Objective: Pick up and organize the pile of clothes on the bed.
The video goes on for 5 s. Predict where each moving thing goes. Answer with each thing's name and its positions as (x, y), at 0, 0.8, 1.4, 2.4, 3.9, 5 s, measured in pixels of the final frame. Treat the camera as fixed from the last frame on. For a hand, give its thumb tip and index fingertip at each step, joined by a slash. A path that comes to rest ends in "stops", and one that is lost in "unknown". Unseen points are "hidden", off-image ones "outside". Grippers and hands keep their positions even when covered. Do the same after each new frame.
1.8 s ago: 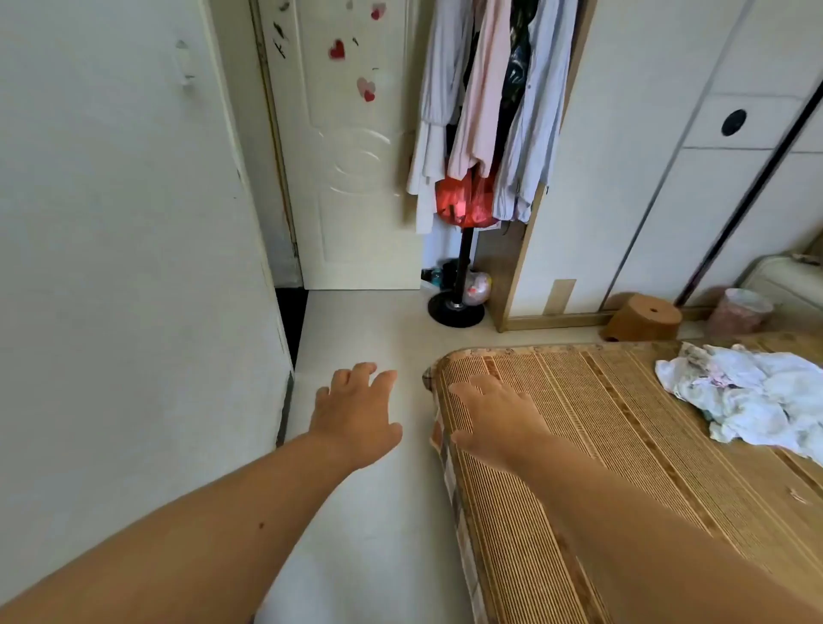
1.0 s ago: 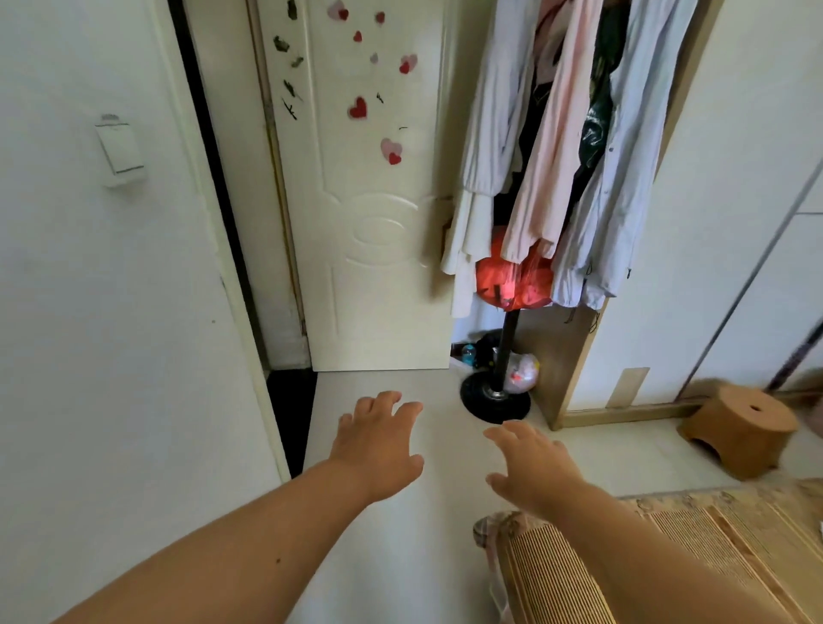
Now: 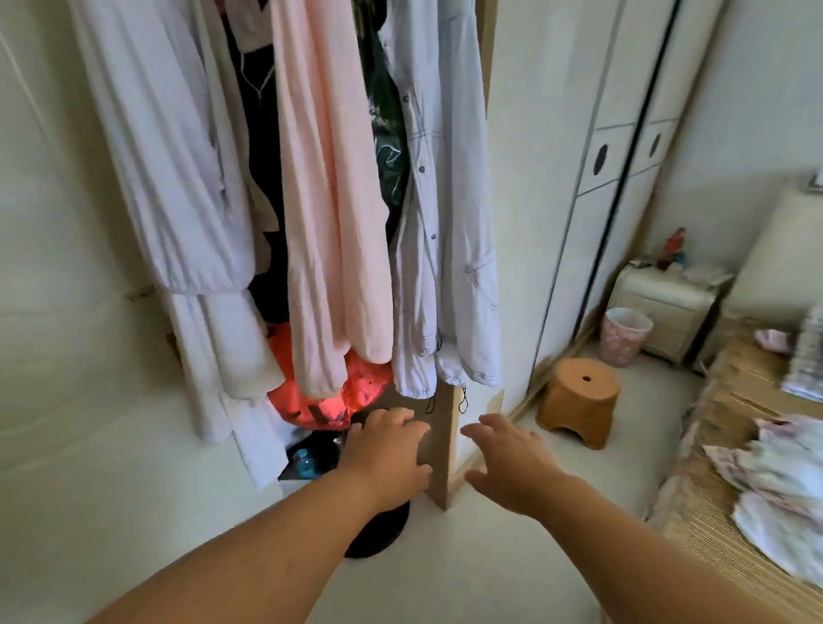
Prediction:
floral dress with purple bow: hidden hidden outside outside outside (806, 402)
pink polo shirt with navy collar: hidden (790, 446) (790, 446) (790, 446) (790, 446) (787, 416)
pile of white patterned clothes: (778, 489) (778, 489) (778, 489) (778, 489) (778, 489) (796, 459)
left hand: (429, 466)/(429, 424) (625, 355)/(633, 347) (724, 298)/(737, 297) outside outside (785, 423)/outside
right hand: (466, 470)/(460, 427) (648, 368)/(655, 355) (756, 319)/(765, 315) outside outside (777, 424)/outside

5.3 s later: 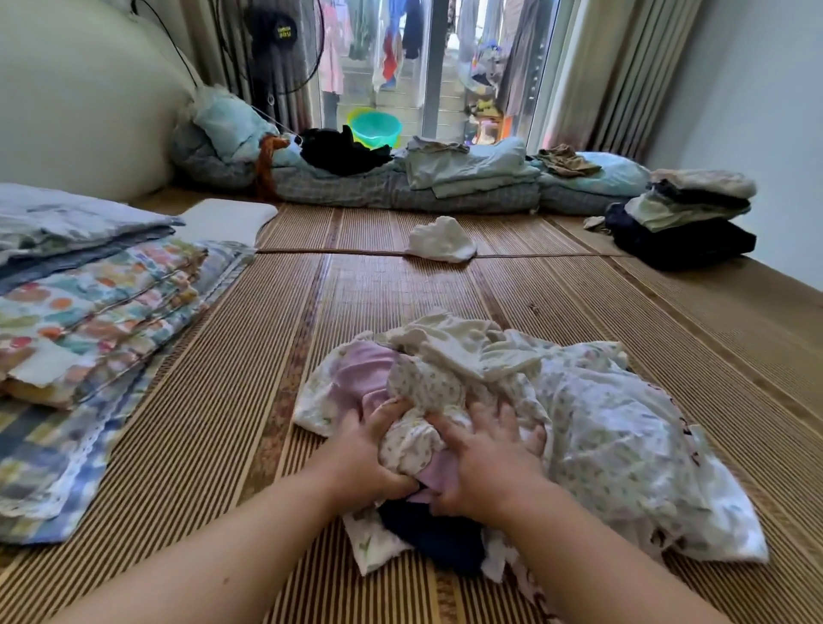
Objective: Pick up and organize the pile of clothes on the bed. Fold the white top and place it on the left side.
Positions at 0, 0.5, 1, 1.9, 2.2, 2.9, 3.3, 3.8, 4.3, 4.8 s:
white dotted top: (457, 345) (584, 354) (556, 344) (504, 369) (438, 447) (325, 434) (337, 441) (270, 478) (310, 478) (312, 490)
floral dress with purple bow: (422, 409) (588, 423) (610, 407) stops
pink polo shirt with navy collar: (392, 431) (508, 405) (537, 411) stops
pile of white patterned clothes: (585, 444) (701, 453) (660, 394) stops
left hand: (418, 486)/(409, 395) (620, 517)/(576, 425) (580, 511)/(555, 401) (505, 303)/(499, 286) (263, 262)/(257, 288) (137, 322)/(130, 302) outside/(91, 334) unknown
right hand: (431, 499)/(429, 403) (605, 508)/(605, 435) (605, 363)/(606, 334) (558, 120)/(562, 142) (410, 189)/(484, 200) (451, 287)/(437, 331) (358, 233)/(361, 257) unknown

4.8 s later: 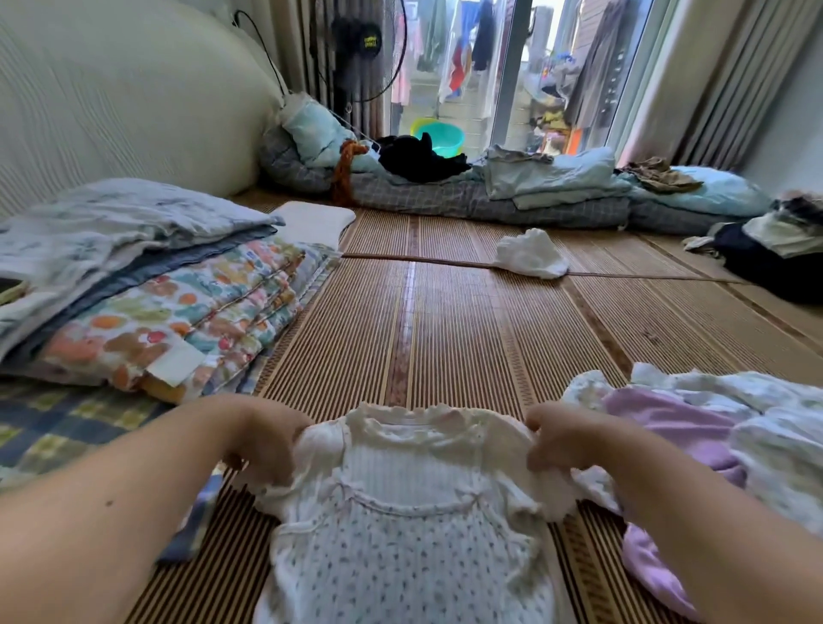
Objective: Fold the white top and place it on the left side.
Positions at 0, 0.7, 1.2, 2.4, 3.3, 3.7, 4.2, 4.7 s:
white dotted top: (411, 521) (414, 519) (416, 536) outside outside (484, 596) (390, 411) (383, 352)
left hand: (277, 477)/(314, 451) (352, 441)/(340, 448) (368, 409)/(364, 400) outside outside outside/(504, 584) (392, 456)/(393, 391) (397, 393)/(393, 331)
right hand: (532, 467)/(527, 448) (459, 448)/(475, 437) (502, 430)/(493, 413) outside outside outside/(499, 595) (385, 455)/(390, 394) (386, 385)/(396, 336)

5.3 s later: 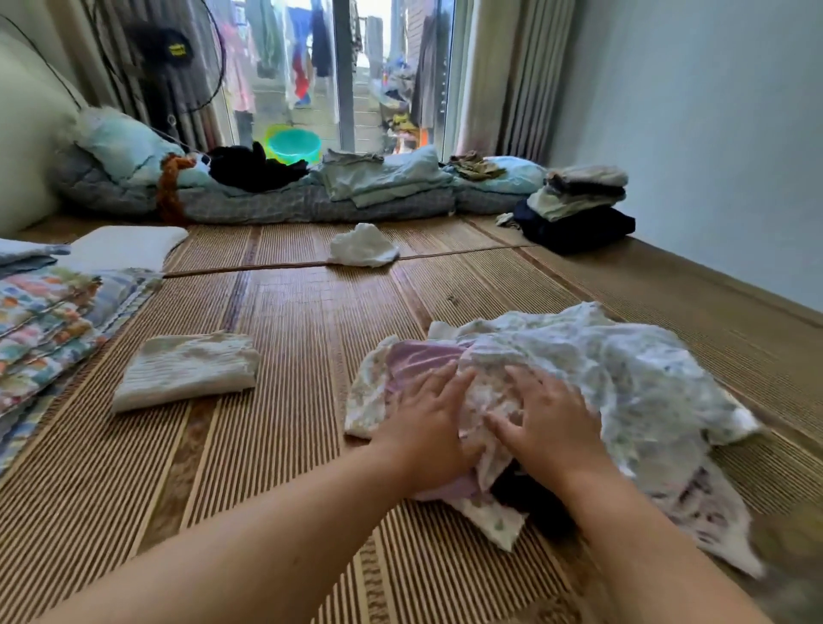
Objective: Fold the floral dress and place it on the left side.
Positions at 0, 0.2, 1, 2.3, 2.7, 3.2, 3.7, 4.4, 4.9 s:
floral dress with purple bow: (502, 380) (520, 390) (469, 317) (48, 598) (50, 479) (2, 539) (23, 412) (217, 373) (220, 291)
left hand: (486, 430)/(468, 357) (499, 379)/(476, 342) (305, 83)/(321, 107) outside outside outside unknown
right hand: (482, 407)/(504, 358) (533, 390)/(541, 388) (576, 194)/(592, 211) (180, 415)/(170, 483) outside outside outside (255, 73)/(264, 84) (260, 151)/(263, 204)

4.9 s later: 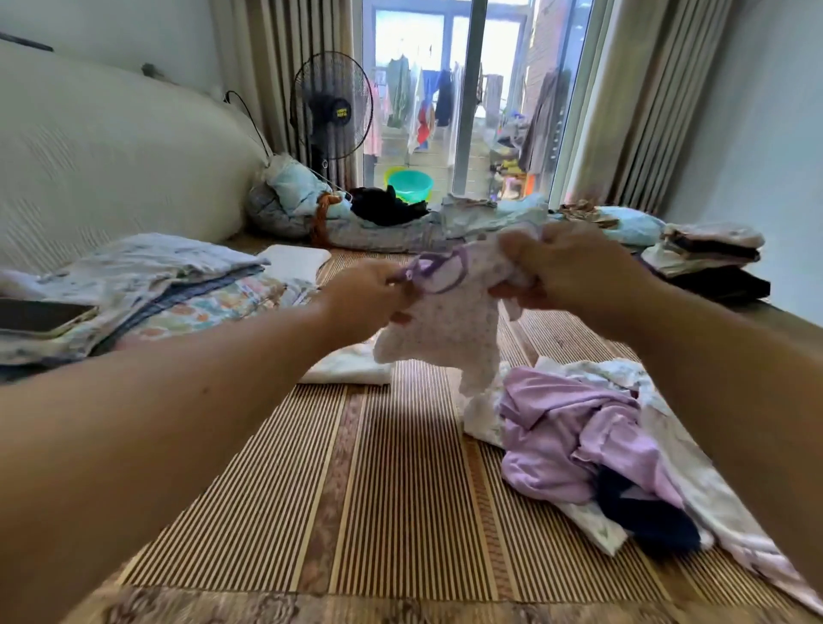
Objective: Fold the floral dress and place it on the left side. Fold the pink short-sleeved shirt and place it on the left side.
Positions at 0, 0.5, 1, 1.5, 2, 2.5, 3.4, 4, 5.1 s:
floral dress with purple bow: (450, 309) (415, 557) (414, 499) (414, 539) (416, 511) (414, 499) (342, 353) (348, 341) (348, 341)
pink polo shirt with navy collar: (585, 444) (585, 444) (585, 444) (585, 444) (585, 444) (585, 444) (585, 444) (585, 444) (619, 449)
left hand: (421, 284)/(424, 301) outside outside/(425, 537) (369, 566)/(354, 583) (382, 503)/(330, 467) (374, 497)/(403, 462) (336, 350)/(326, 336) (457, 393)/(457, 344) (634, 401)/(628, 402)
right hand: (499, 233)/(493, 262) (467, 600)/outside outside/(410, 529) (457, 584)/(469, 601) (443, 491)/(488, 494) (446, 476)/(446, 475) (360, 346)/(367, 328) (457, 375)/(468, 329) (643, 468)/(636, 443)

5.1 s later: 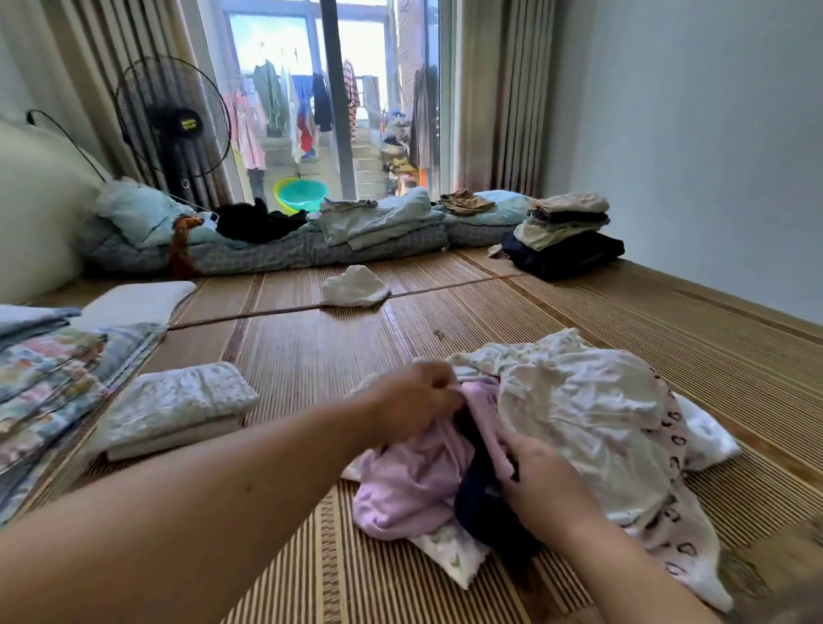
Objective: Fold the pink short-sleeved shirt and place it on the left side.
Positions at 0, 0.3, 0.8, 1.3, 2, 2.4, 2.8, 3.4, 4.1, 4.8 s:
pink polo shirt with navy collar: (437, 470) (402, 446) (174, 444) (100, 439) outside (105, 606) outside (124, 578) (13, 410) (84, 507)
left hand: (461, 402)/(452, 406) (358, 270)/(344, 282) (87, 369)/(73, 279) outside outside outside outside outside unknown
right hand: (488, 471)/(483, 443) (377, 415)/(429, 322) (61, 68)/(28, 69) (207, 62)/(180, 68) (41, 458)/(41, 488) (114, 413)/(111, 437) (8, 506)/(52, 512) (235, 413)/(233, 416) outside outside/(114, 276)

